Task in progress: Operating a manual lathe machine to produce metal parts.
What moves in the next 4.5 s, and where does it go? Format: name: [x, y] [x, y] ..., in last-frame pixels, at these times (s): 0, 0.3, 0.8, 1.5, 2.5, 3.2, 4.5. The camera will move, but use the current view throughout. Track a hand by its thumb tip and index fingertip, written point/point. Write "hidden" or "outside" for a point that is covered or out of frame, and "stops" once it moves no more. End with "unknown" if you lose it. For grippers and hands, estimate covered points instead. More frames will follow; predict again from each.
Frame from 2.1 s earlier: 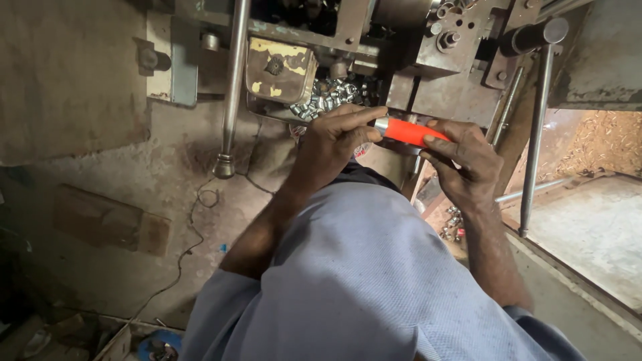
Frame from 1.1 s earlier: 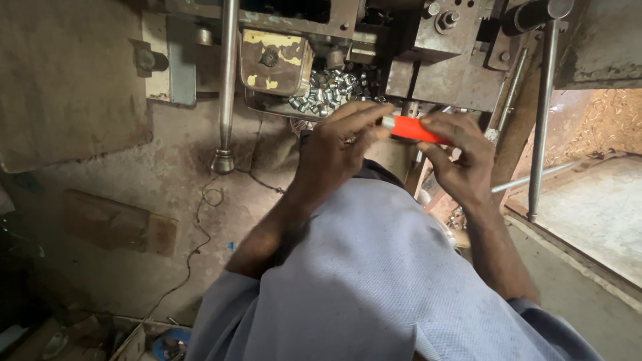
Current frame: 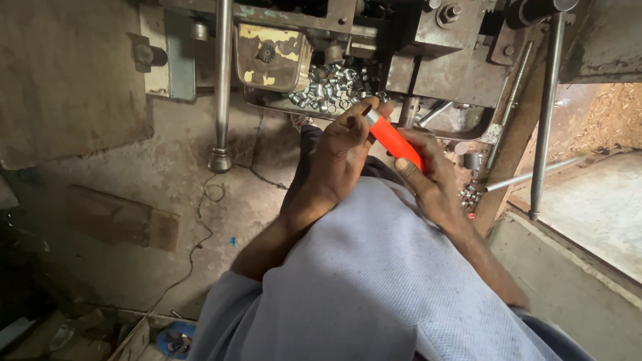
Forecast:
red plastic handle: [397, 143] [403, 154] [441, 150] [434, 146] [440, 165] [452, 164] [490, 86]
small metal ferrule ring: [371, 117] [323, 92] [396, 136] [395, 141] [393, 161] [393, 157] outside
left hand: [354, 120]/[376, 100] [344, 115]/[352, 100] [393, 146]/[397, 122] [396, 151]/[400, 126] [393, 173]/[395, 153] [394, 169]/[396, 154] outside
right hand: [398, 161]/[400, 134] [407, 170]/[408, 145] [442, 169]/[453, 143] [423, 165]/[434, 139] [424, 184]/[426, 165] [426, 182]/[431, 166] [417, 190]/[419, 192]

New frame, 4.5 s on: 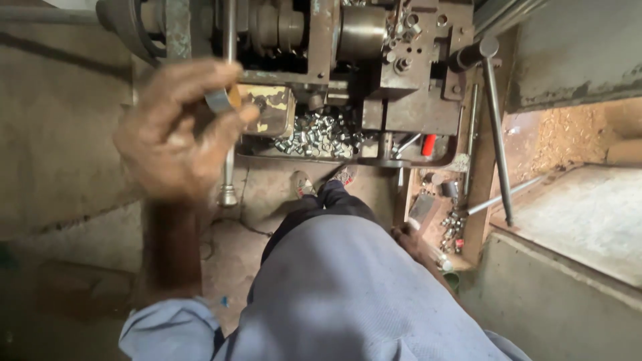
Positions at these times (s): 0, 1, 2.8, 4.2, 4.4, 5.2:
left hand: [249, 110]/[228, 81] outside/[194, 9] outside unknown
right hand: [394, 229]/[397, 230] [470, 190]/[466, 173] [374, 74]/[369, 80] [380, 82]/[361, 82] [378, 85]/[359, 85] [387, 92]/[365, 92]

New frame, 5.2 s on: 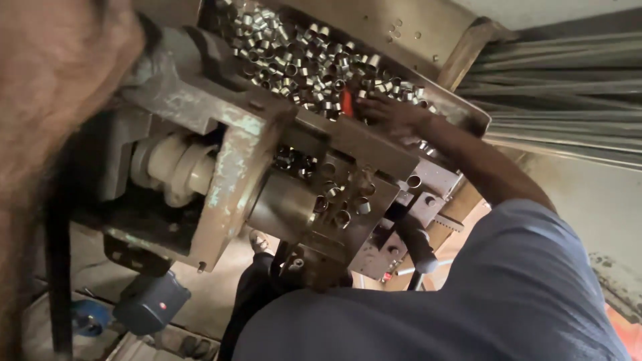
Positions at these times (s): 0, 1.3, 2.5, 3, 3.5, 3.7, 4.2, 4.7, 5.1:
red plastic handle: [347, 102] hidden [416, 88] [553, 345] [252, 325] [219, 350] outside outside outside
small metal ferrule ring: hidden hidden hidden hidden hidden hidden [142, 332] [132, 334] [125, 346]
right hand: [382, 134]/[360, 121] [368, 129]/[350, 123] [443, 95]/[430, 74] [514, 286]/[582, 292] [290, 278]/[320, 289] [255, 306]/[276, 293] outside [189, 345]/[189, 349] [185, 346]/[179, 356]

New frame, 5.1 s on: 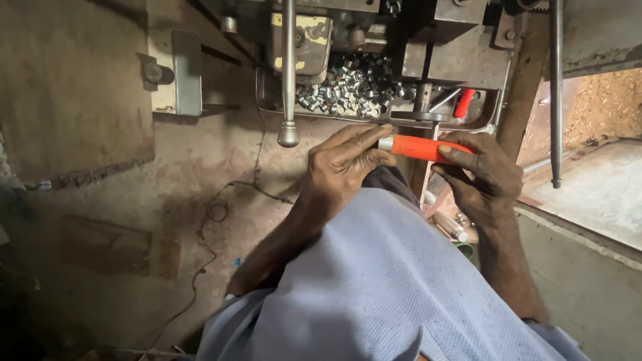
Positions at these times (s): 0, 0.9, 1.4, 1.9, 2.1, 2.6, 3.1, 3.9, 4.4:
red plastic handle: [429, 150] [428, 159] [404, 180] [401, 178] [400, 177] [403, 177] [405, 176] [400, 194] [404, 194]
small metal ferrule ring: [385, 143] [388, 151] [392, 154] [383, 143] [380, 150] [384, 152] [377, 172] [383, 190] [372, 180]
left hand: [386, 157]/[388, 125] [392, 167]/[395, 136] [387, 172]/[391, 136] [378, 159]/[381, 135] [382, 163]/[382, 141] [390, 166]/[392, 140] [387, 187]/[389, 156] [388, 202]/[390, 181] [376, 190]/[377, 176]
right hand: [430, 167]/[446, 147] [421, 173]/[431, 145] [406, 174]/[390, 156] [418, 148]/[383, 158] [412, 158]/[385, 152] [420, 144]/[405, 150] [398, 182]/[394, 166] [405, 199]/[395, 186] [420, 196]/[410, 187]

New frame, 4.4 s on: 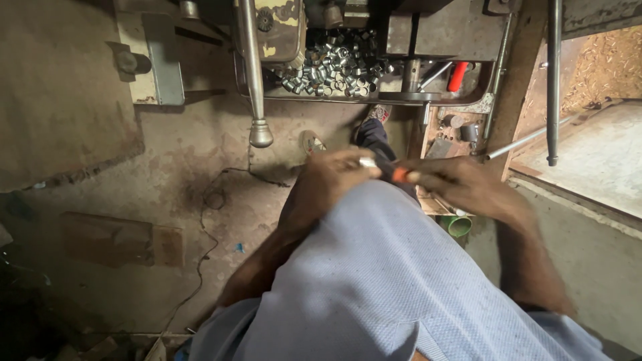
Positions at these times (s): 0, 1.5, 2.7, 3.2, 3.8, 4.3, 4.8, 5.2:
red plastic handle: [401, 175] [411, 152] [397, 189] [450, 175] [491, 66] [518, 6] stops
small metal ferrule ring: [367, 162] [378, 140] [356, 175] [313, 121] hidden hidden hidden hidden
left hand: [372, 172]/[373, 158] [373, 147]/[380, 127] [356, 182]/[356, 168] [305, 113]/[318, 114] [352, 51]/[342, 49] [313, 104]/[300, 109] [278, 142]/[282, 148] [237, 74]/[240, 73]
right hand: [418, 176]/[408, 167] [401, 168]/[403, 140] [390, 195]/[396, 172] [462, 164]/[442, 165] [473, 86]/[484, 79] [435, 133]/[438, 124] [439, 146]/[439, 138] [458, 91]/[456, 96]

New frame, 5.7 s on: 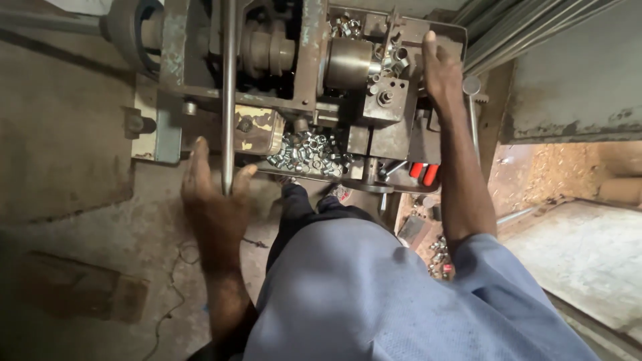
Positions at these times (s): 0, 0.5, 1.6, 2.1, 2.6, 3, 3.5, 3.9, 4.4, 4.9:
long steel lever with flared knob: [229, 85] [232, 88] [259, 81] [264, 74] [269, 74] [275, 69] [278, 69] [281, 69] [283, 70] [288, 71]
left hand: [246, 167]/[195, 139] [246, 163]/[225, 151] [248, 172]/[238, 167] [255, 166]/[241, 156] [258, 166]/[244, 153] [264, 166]/[250, 151] [271, 164]/[258, 149] [272, 164]/[257, 149] [273, 165]/[259, 150] [278, 164]/[263, 149]
right hand: [431, 39]/[431, 49] [420, 28]/[384, 53] [438, 37]/[423, 50] [429, 34]/[425, 48] [506, 31]/[470, 49] [466, 33]/[440, 39] [473, 38]/[493, 23] [474, 60]/[475, 33] [467, 74]/[464, 62] [460, 69]/[475, 68]

